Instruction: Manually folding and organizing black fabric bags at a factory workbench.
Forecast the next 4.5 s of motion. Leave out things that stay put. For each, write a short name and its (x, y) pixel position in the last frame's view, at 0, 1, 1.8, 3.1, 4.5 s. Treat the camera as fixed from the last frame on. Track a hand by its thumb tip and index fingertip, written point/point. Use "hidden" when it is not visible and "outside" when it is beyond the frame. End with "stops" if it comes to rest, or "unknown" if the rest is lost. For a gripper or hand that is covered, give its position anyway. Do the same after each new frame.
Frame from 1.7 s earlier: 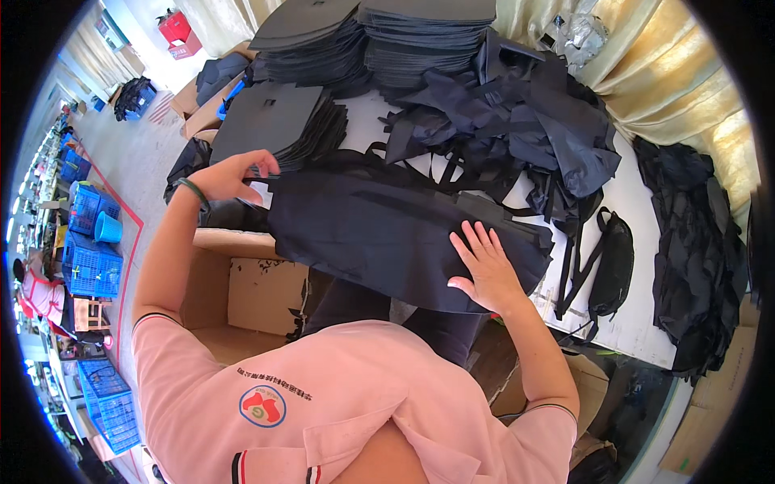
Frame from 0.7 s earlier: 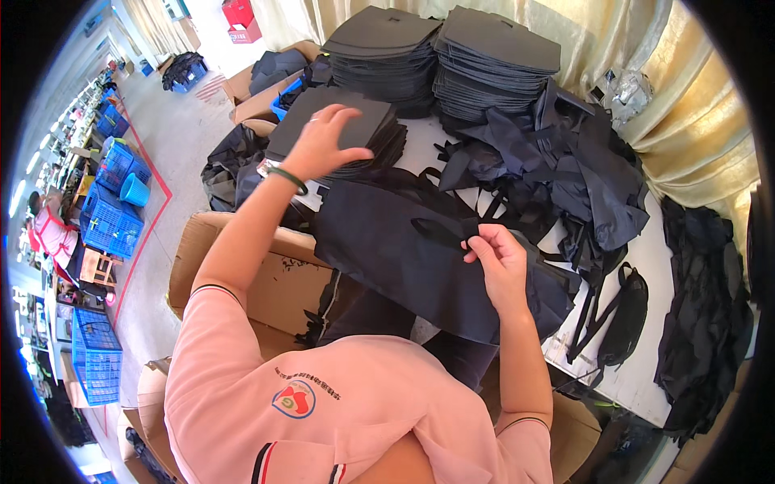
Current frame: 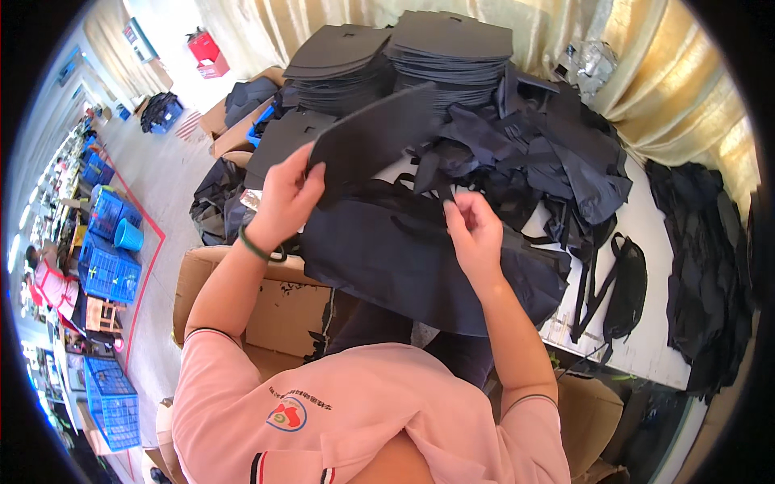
black fabric bag panel with strap: (424, 264) (462, 287) (410, 269) stops
dark gray slotted foam pad: (373, 136) (431, 240) (494, 283) (488, 288) (494, 283)
left hand: (320, 169)/(327, 148) (418, 218)/(425, 210) (299, 169)/(294, 157) (484, 259)/(508, 238) (506, 184)/(519, 155)
right hand: (444, 208)/(448, 208) (449, 252)/(435, 226) (519, 257)/(514, 232) (513, 269)/(517, 235) (521, 152)/(511, 133)

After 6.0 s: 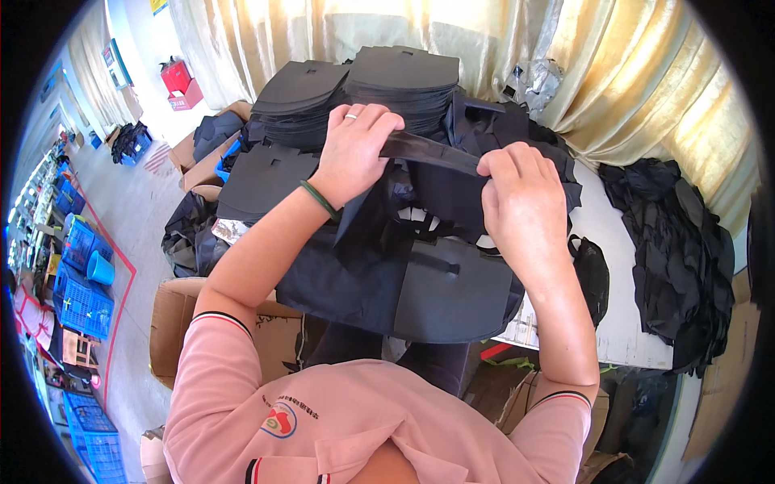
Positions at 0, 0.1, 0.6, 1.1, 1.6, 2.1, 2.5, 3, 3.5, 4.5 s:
black fabric bag panel with strap: (430, 181) (423, 182) (396, 246) (373, 330) (398, 281) (384, 282) (376, 280) (375, 280) (388, 282) (445, 304)
dark gray slotted foam pad: (264, 181) (264, 181) (264, 181) (264, 181) (264, 181) (264, 181) (264, 181) (268, 180) (345, 174) (395, 272)
left hand: (379, 148)/(397, 129) (365, 155)/(384, 130) (311, 187)/(323, 173) (261, 283)/(258, 271) (324, 242)/(319, 232) (269, 237)/(270, 232) (320, 215)/(306, 221) (293, 214)/(283, 188) (303, 195)/(309, 176) (395, 247)/(390, 235)
right hand: (495, 184)/(493, 172) (497, 190)/(493, 178) (489, 336)/(491, 321) (499, 351)/(500, 341) (483, 279)/(487, 262) (438, 326)/(436, 281) (415, 283)/(417, 235) (376, 252)/(375, 250) (387, 221)/(389, 219) (420, 231)/(402, 241)

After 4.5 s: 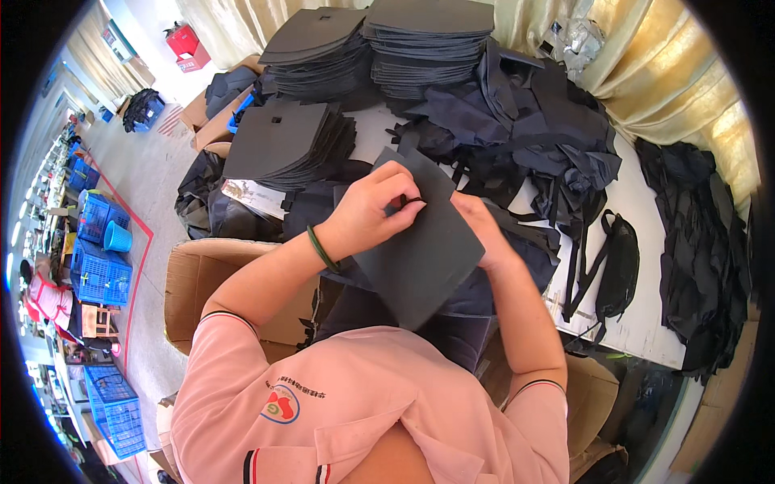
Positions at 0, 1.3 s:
black fabric bag panel with strap: (472, 278) (397, 255)
dark gray slotted foam pad: (418, 242) (482, 267)
left hand: (419, 211)/(415, 197) (472, 237)/(487, 220)
right hand: (449, 195)/(427, 204) (498, 250)/(507, 221)

